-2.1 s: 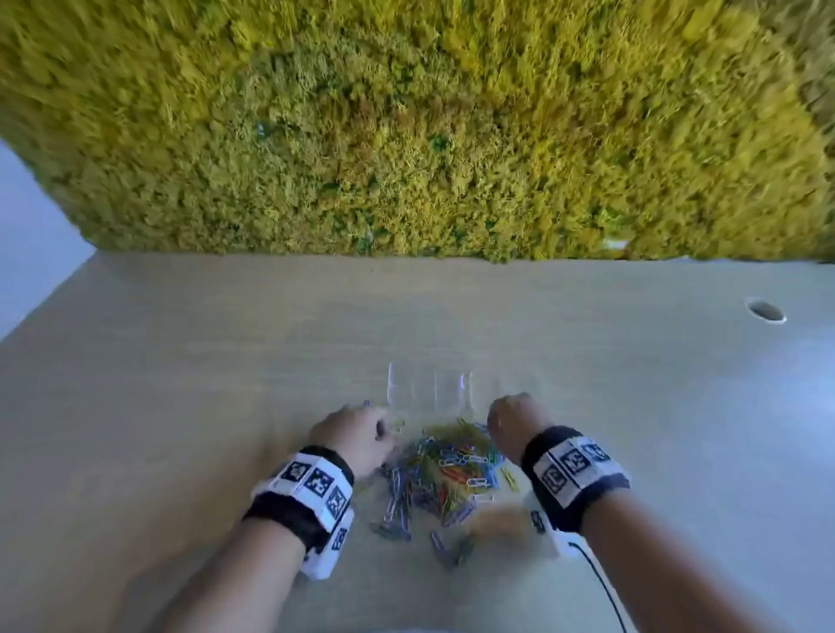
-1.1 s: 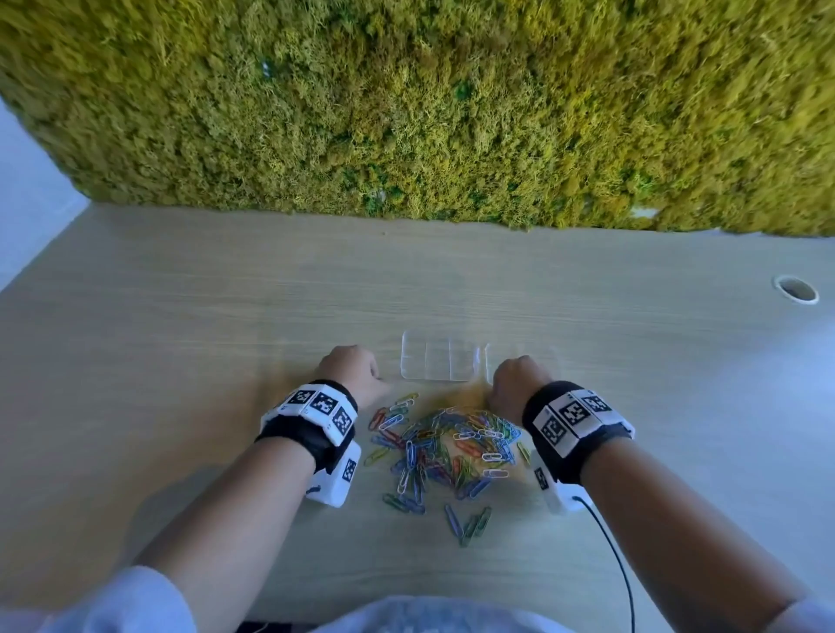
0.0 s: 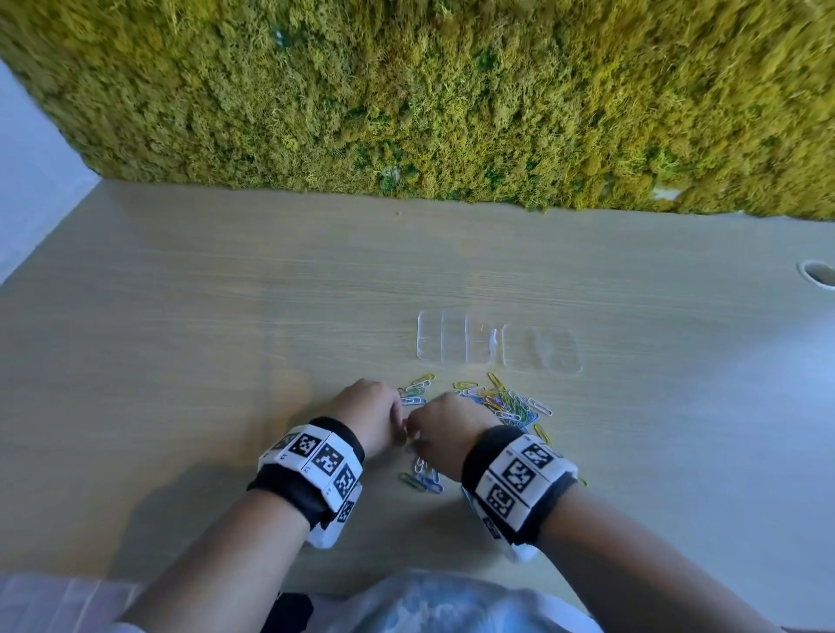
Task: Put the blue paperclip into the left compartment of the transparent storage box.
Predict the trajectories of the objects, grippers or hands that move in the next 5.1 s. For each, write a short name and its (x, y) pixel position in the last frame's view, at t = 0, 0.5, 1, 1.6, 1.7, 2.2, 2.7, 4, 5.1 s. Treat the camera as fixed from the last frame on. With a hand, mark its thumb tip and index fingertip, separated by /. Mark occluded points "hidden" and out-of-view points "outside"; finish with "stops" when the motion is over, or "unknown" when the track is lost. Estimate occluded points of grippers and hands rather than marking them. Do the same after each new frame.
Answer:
transparent storage box: (458, 338) (458, 338) (458, 338) (458, 338) (458, 338) (458, 338) (458, 338) (420, 339) (419, 344)
bunch of blue paperclips: hidden hidden hidden hidden hidden (514, 372) (430, 340) hidden (420, 347)
red paperclip: hidden (392, 398) hidden hidden hidden (430, 349) (430, 349) hidden hidden
left hand: (398, 422)/(404, 427) (378, 400)/(367, 392) (421, 394)/(399, 392) (416, 337)/(441, 332) (420, 332)/(450, 324) (397, 323)/(425, 324) (392, 381)/(403, 384) (420, 356)/(414, 318) (426, 346)/(413, 332)
right hand: (417, 431)/(408, 431) (414, 428)/(418, 428) (550, 375)/(556, 368) (530, 421)/(543, 430) (542, 413)/(550, 424) (495, 360)/(509, 369) (432, 325)/(428, 325) (434, 344)/(448, 345) (440, 348)/(439, 350)

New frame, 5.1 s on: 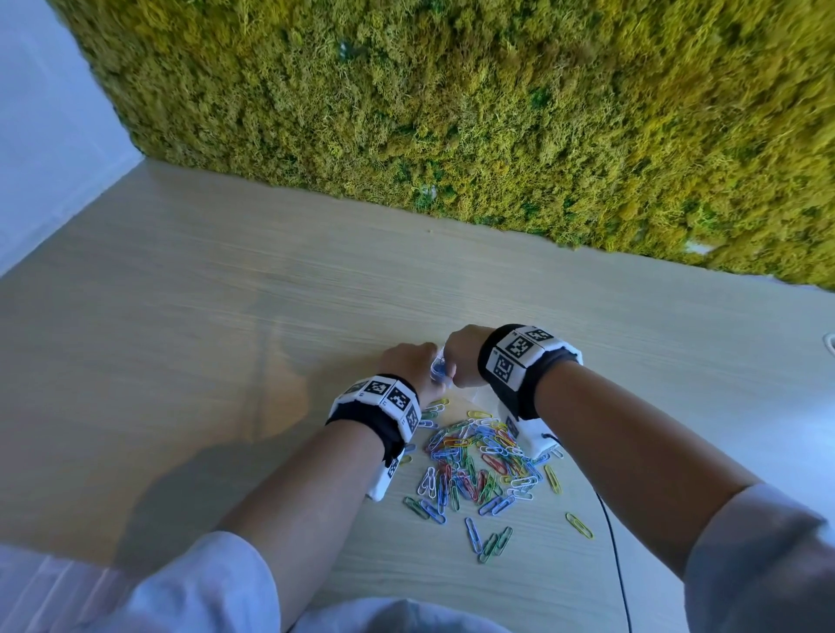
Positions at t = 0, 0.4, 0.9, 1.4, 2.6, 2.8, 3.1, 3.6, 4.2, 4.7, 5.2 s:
transparent storage box: (442, 369) (442, 370) (447, 374) (446, 377) (454, 359) (453, 359) (453, 360) (453, 364) (452, 360) (455, 352) (455, 351)
bunch of blue paperclips: (438, 369) (438, 369) (442, 363) hidden (453, 370) (455, 372) (454, 371) hidden hidden hidden hidden
left hand: (445, 369)/(432, 353) (444, 362)/(433, 352) (436, 374)/(433, 358) (446, 366)/(430, 363) (445, 394)/(447, 362) (448, 397)/(447, 368) (448, 397)/(446, 368) (445, 394)/(446, 377) (450, 395)/(458, 362) stops
right hand: (458, 373)/(456, 375) (459, 372)/(452, 372) (464, 370)/(461, 370) (453, 372)/(460, 382) (472, 360)/(476, 368) (470, 370)/(474, 368) (466, 363)/(476, 370) (472, 382)/(468, 385) (463, 382)/(458, 373) (463, 359)/(468, 363) (463, 362)/(473, 362)

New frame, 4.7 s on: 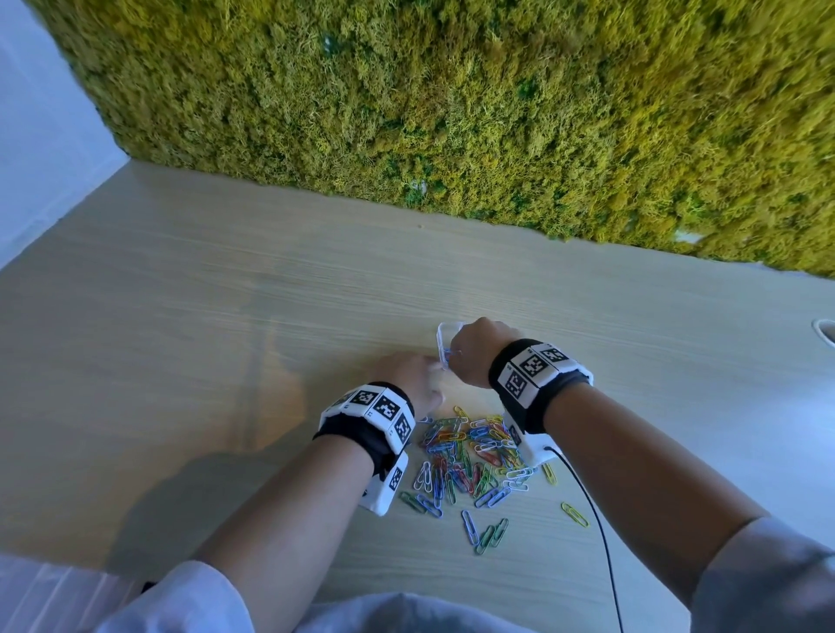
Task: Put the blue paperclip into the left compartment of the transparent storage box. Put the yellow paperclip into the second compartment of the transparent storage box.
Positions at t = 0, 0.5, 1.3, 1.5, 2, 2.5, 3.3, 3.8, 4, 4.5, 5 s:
transparent storage box: (447, 346) (448, 346) (473, 355) stops
red paperclip: hidden hidden (465, 336) (477, 334) (471, 369) stops
left hand: (443, 387)/(449, 355) (443, 390)/(451, 360) (462, 335)/(461, 325) (469, 330)/(472, 333) (450, 328)/(449, 318) (423, 354)/(428, 342) (424, 419)/(422, 417) (430, 416)/(429, 421) (424, 412)/(425, 420) (413, 416)/(411, 414) (396, 401)/(402, 397)
right hand: (456, 353)/(462, 357) (457, 356)/(466, 356) (478, 343)/(474, 353) (490, 343)/(488, 352) (479, 331)/(477, 343) (486, 345)/(482, 353) (480, 417)/(478, 429) (491, 417)/(478, 411) (489, 420)/(480, 414) (490, 405)/(482, 405) (424, 395)/(424, 395)

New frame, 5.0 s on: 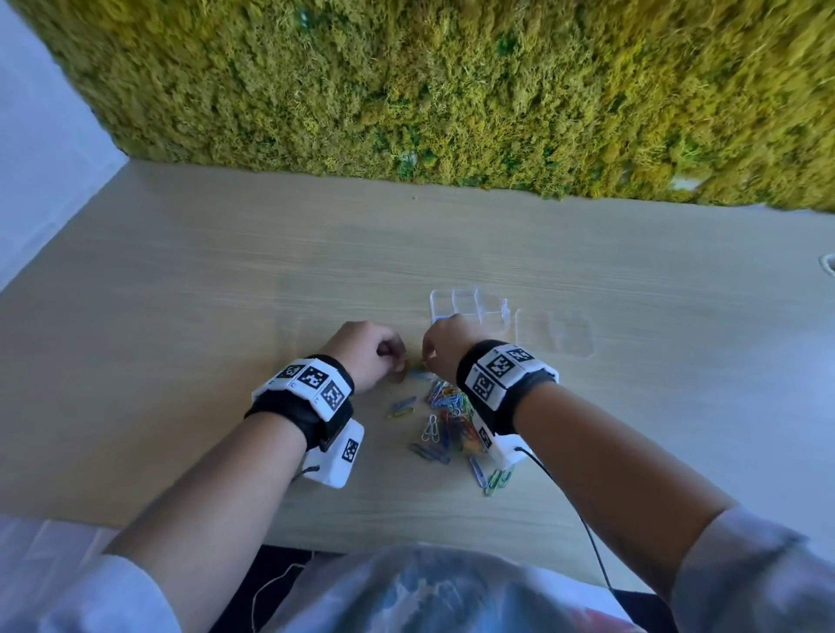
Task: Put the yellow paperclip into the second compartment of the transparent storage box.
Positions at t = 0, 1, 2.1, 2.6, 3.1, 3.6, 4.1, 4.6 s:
left hand: (399, 360)/(405, 357) (431, 361)/(416, 360) (436, 401)/(425, 396) (439, 415)/(424, 411) (429, 417)/(418, 424) (425, 389)/(395, 380) (427, 375)/(417, 356) (444, 352)/(441, 337)
right hand: (426, 354)/(427, 356) (442, 348)/(429, 349) (476, 358)/(487, 361) (483, 357)/(466, 369) (496, 393)/(491, 401) (495, 377)/(509, 391) (494, 353)/(506, 353) (464, 344)/(474, 353)

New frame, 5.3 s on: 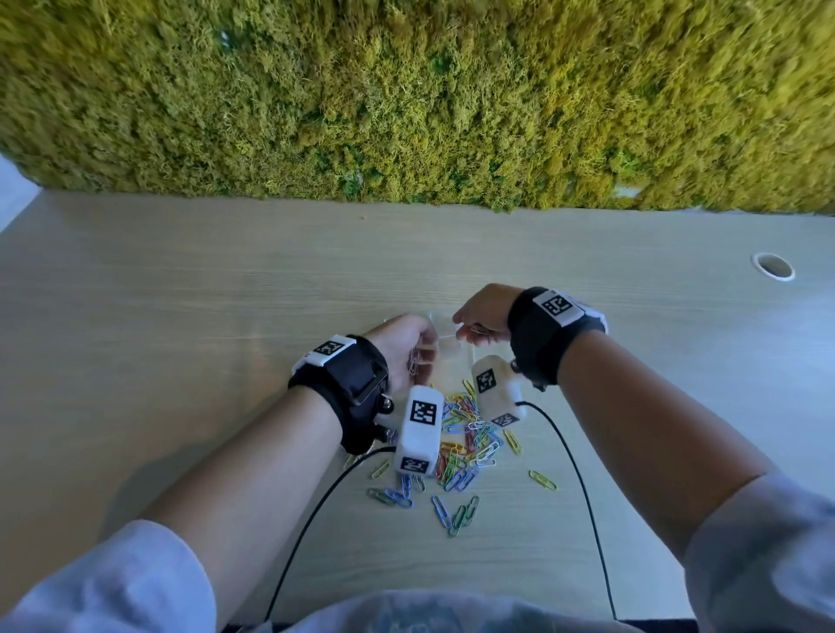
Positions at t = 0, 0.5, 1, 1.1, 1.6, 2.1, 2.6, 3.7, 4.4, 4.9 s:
bunch of white paperclips: (416, 358) (450, 343) stops
left hand: (435, 341)/(433, 341) (461, 299)/(457, 314) (472, 279)/(467, 313) (468, 280)/(467, 310) (440, 372)/(441, 376) (457, 393)/(450, 396) (430, 375)/(443, 363) (435, 401)/(418, 402) (373, 372)/(370, 373) (399, 381)/(397, 379)
right hand: (460, 320)/(454, 332) (466, 311)/(464, 320) (474, 329)/(476, 338) (477, 332)/(481, 334) (470, 377)/(486, 378) (462, 386)/(493, 387) (488, 371)/(479, 369) (464, 394)/(462, 397) (502, 435)/(518, 436) (509, 426)/(513, 428)

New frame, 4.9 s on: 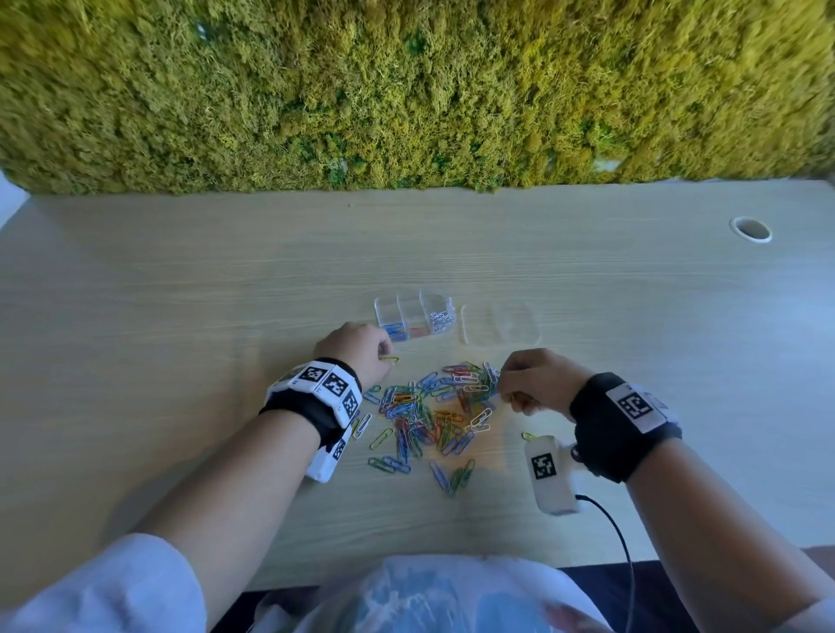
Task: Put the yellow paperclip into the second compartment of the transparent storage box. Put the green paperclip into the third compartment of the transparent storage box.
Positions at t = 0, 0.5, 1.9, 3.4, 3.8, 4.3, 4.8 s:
yellow paperclip: (389, 358) hidden (388, 312) stops
left hand: (392, 357)/(391, 355) (390, 374)/(382, 371) (382, 324)/(374, 323) (411, 396)/(411, 400) (404, 396)/(404, 399) (404, 393)/(406, 392) (363, 392)/(375, 373)
right hand: (501, 391)/(504, 392) (448, 346)/(435, 341) (518, 393)/(507, 388) (467, 385)/(472, 389) (444, 411)/(458, 408) (450, 405)/(463, 407) (462, 379)/(461, 375)

